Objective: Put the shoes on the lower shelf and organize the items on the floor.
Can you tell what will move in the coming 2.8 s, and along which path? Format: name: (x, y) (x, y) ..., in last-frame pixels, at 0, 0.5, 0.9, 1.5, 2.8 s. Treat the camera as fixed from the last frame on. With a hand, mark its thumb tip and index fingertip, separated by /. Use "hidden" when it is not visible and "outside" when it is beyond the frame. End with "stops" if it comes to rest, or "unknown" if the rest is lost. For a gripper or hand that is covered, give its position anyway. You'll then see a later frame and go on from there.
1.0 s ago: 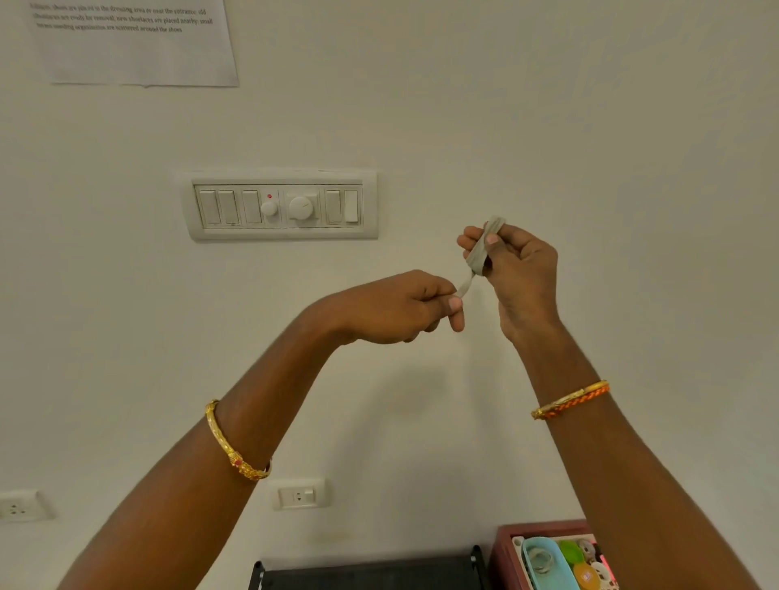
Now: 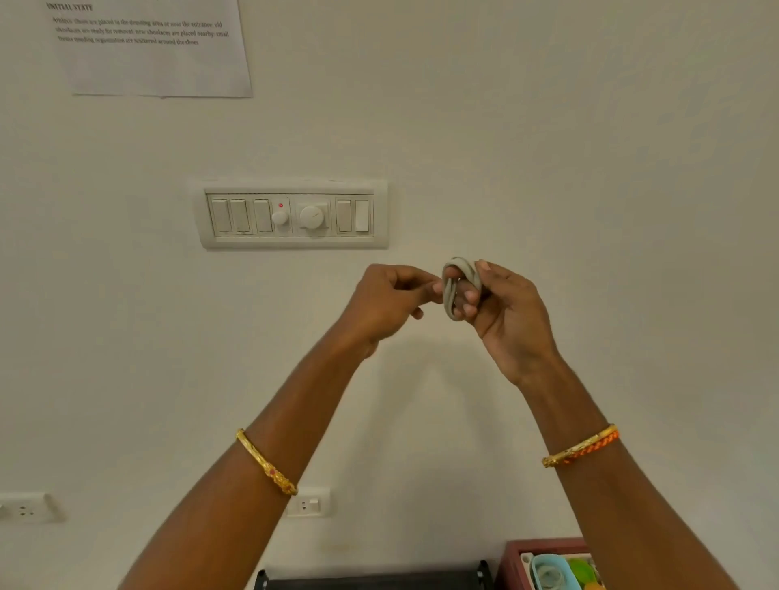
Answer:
coiled grey shoelace: (461, 287) (466, 300) (464, 320) (541, 491) outside
left hand: (441, 284)/(446, 283) (464, 304)/(464, 303) (455, 321)/(458, 324) (528, 484)/(534, 493) outside
right hand: (477, 262)/(445, 271) (479, 280)/(459, 281) (479, 303)/(461, 305) (537, 494)/(537, 496) outside

